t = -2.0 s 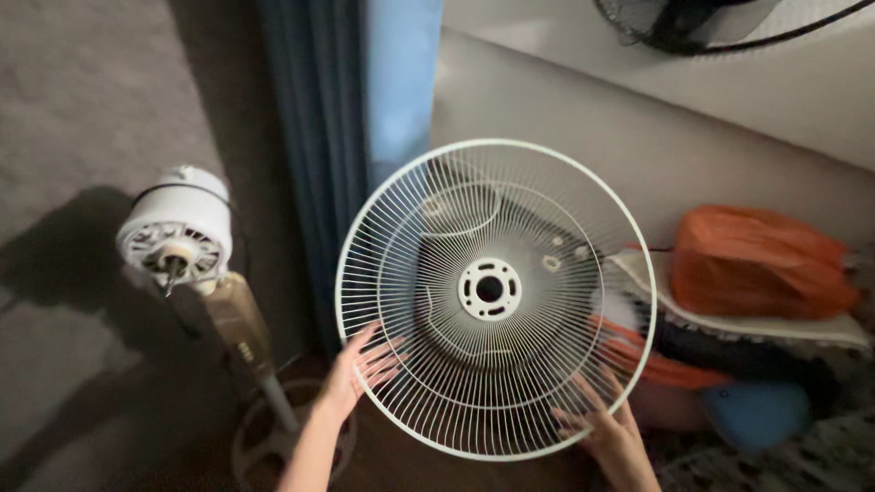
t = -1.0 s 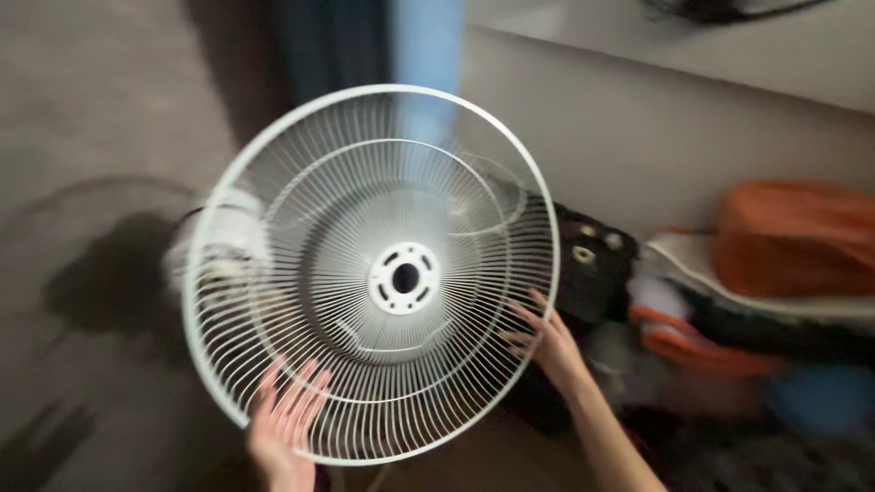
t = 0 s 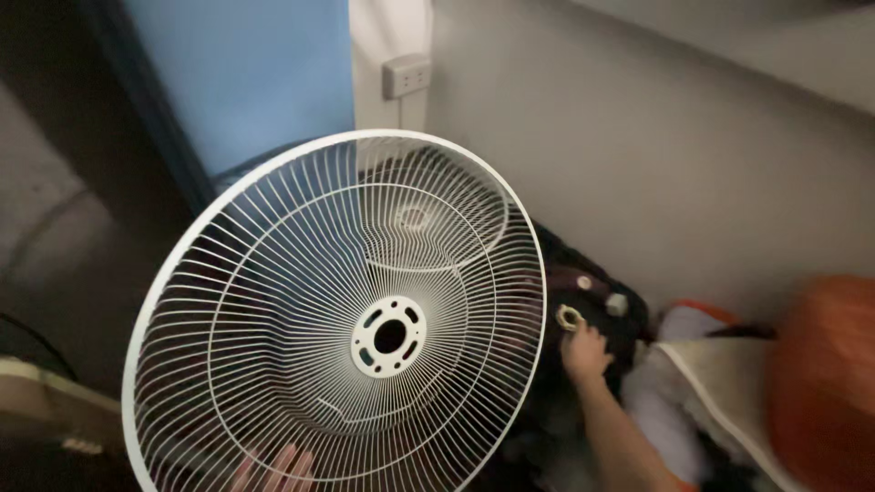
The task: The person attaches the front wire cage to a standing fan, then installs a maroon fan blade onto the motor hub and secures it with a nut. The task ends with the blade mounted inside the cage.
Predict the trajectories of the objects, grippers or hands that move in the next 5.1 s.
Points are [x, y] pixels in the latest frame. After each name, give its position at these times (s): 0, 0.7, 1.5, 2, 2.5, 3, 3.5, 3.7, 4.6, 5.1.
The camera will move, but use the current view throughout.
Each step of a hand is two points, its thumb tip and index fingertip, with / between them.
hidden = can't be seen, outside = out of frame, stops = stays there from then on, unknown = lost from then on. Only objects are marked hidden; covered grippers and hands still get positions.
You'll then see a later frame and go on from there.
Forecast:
white wire fan cage with slotted hub: [375, 333] [366, 334] [315, 381] [26, 436] outside outside outside outside outside outside
cream plastic ring nut: [569, 318] [578, 296] [453, 483] outside outside outside outside outside hidden outside
left hand: outside/[311, 466] [294, 463]/[290, 430] outside/[117, 491] outside outside outside outside outside unknown
right hand: [563, 337]/[579, 322] [570, 298]/[590, 282] [551, 409]/[527, 368] [313, 432]/[333, 387] [257, 441]/[273, 417] [247, 468]/[268, 443] outside outside outside [201, 459]/[213, 445]

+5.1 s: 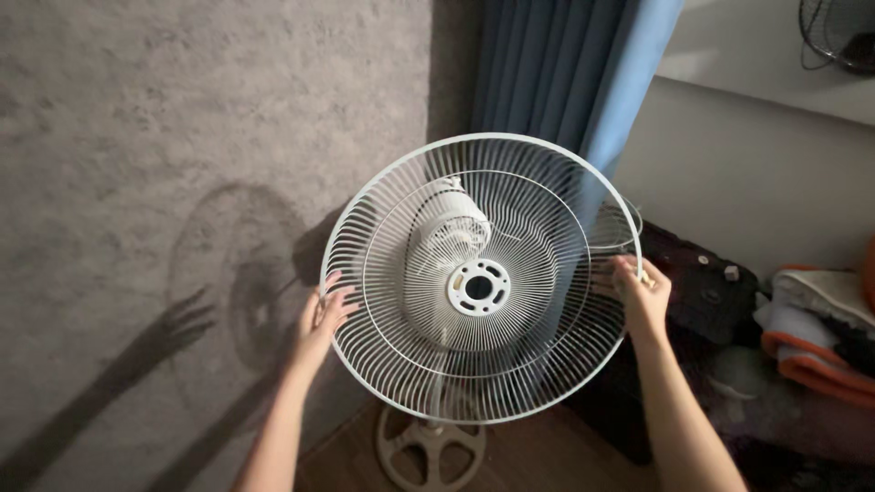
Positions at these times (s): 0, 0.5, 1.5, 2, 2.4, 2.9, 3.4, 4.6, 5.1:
white wire fan cage with slotted hub: [480, 284] [475, 263] [468, 249] [467, 248] [470, 251] [472, 247] [474, 250] [466, 246] [464, 246]
cream plastic ring nut: [643, 277] [617, 286] [602, 270] [596, 268] [599, 272] [563, 317] [527, 361] [476, 264] [470, 260]
left hand: [334, 290]/[336, 271] [331, 237]/[344, 223] [334, 225]/[343, 214] [335, 231]/[340, 220] [356, 235]/[357, 226] [352, 232]/[357, 226] [355, 233]/[359, 227] [347, 239]/[352, 232] [348, 240]/[352, 232]
right hand: [621, 260]/[615, 262] [600, 271]/[599, 272] [581, 257]/[585, 259] [577, 254]/[581, 260] [579, 256]/[584, 263] [619, 273]/[609, 282] [543, 348]/[512, 350] [452, 264]/[482, 253] [450, 258]/[484, 253]

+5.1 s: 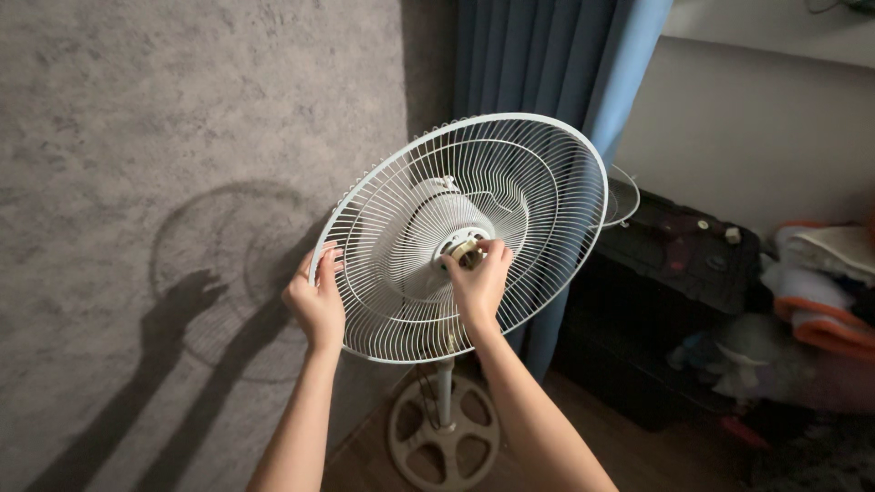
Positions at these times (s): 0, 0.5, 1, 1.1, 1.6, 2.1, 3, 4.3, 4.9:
right hand: [445, 255]/[481, 246] [453, 259]/[478, 254] [488, 253]/[458, 269] [490, 252]/[465, 272] [485, 250]/[470, 265] [482, 242]/[479, 262] [480, 262]/[455, 271] [445, 254]/[488, 239] [484, 240]/[473, 264]

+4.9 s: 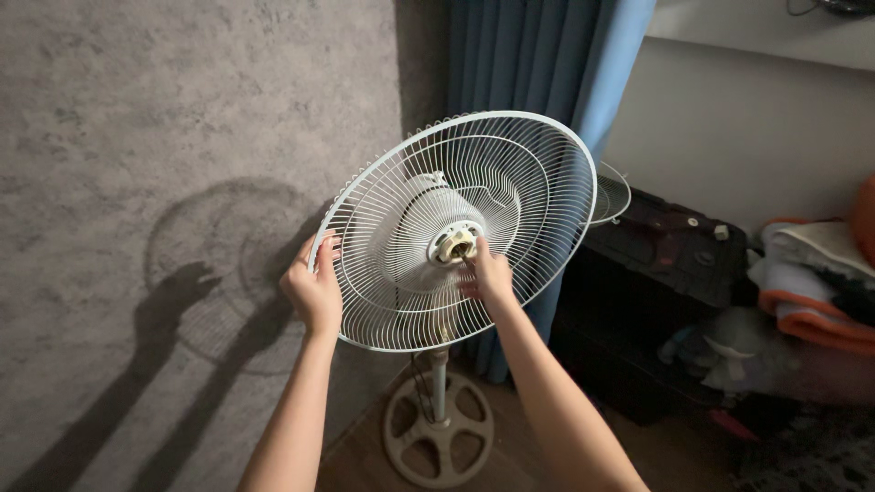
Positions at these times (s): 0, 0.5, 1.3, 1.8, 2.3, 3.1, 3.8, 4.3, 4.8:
right hand: [477, 237]/[466, 261] [437, 251]/[475, 243] [448, 241]/[471, 258] [475, 234]/[467, 258] [468, 232]/[454, 260] [453, 238]/[458, 265] [437, 253]/[480, 247] [470, 233]/[446, 262] [438, 247]/[477, 252]

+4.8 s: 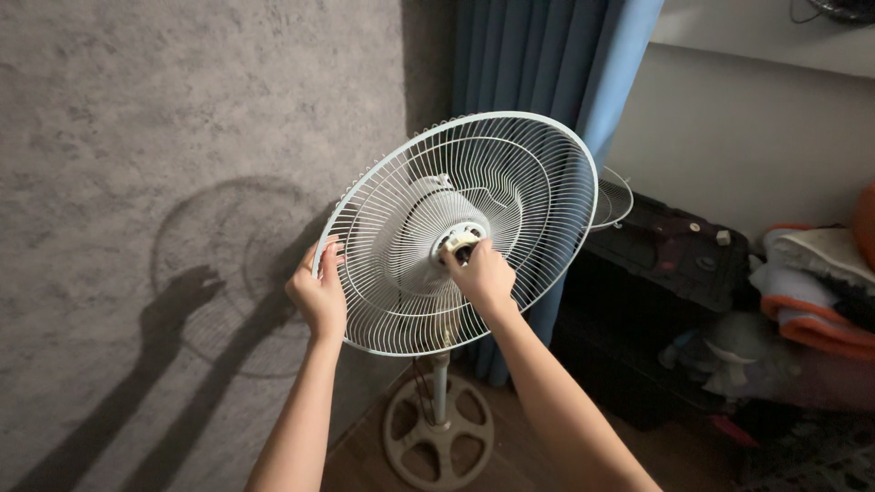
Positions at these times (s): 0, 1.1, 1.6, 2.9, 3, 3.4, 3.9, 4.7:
white wire fan cage with slotted hub: [457, 239] [471, 232] [473, 236] [467, 231] [466, 231] [475, 227] stops
right hand: [442, 250]/[480, 256] [444, 249]/[478, 255] [446, 248]/[484, 247] [459, 238]/[477, 262] [460, 237]/[471, 264] [463, 236]/[469, 264] [470, 234]/[465, 255] [478, 229]/[466, 247]

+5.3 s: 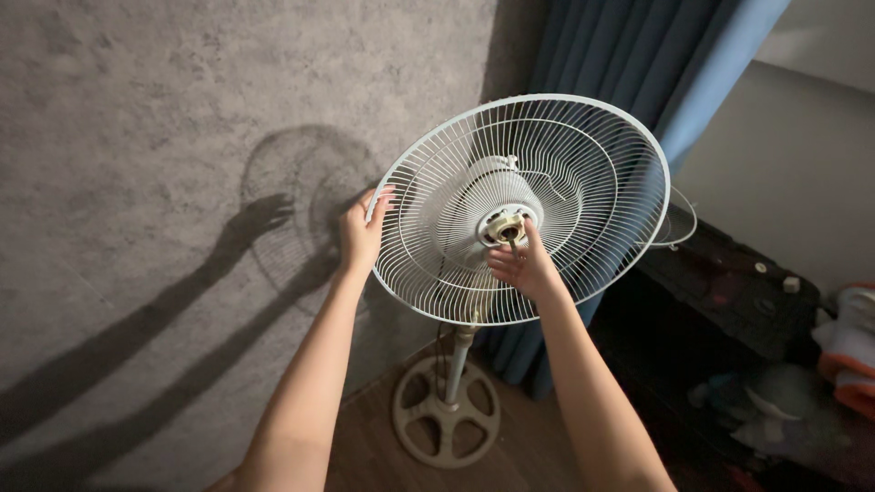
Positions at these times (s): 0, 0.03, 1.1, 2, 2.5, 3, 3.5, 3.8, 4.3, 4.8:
white wire fan cage with slotted hub: [515, 215] [516, 215] [503, 221] [449, 265] stops
maroon three-blade fan propeller: [726, 267] [726, 267] [726, 267] [726, 267] [726, 267] [731, 284] [779, 278] [823, 277] [781, 261] [780, 260]
left hand: [384, 196]/[390, 187] [383, 196]/[390, 187] [388, 212]/[366, 189] [550, 429]/[552, 421] [679, 356]/[677, 353] [662, 362]/[661, 364] [700, 338]/[689, 336] [750, 335]/[732, 335] [725, 317]/[724, 312] [718, 320]/[716, 315]
right hand: [530, 222]/[498, 248] [530, 225]/[500, 250] [579, 292]/[574, 293] [694, 377]/[686, 378] [714, 360]/[709, 363] [698, 339]/[697, 351] [738, 337]/[734, 341] [786, 349]/[784, 351] [751, 339]/[750, 337] [741, 348]/[747, 337]

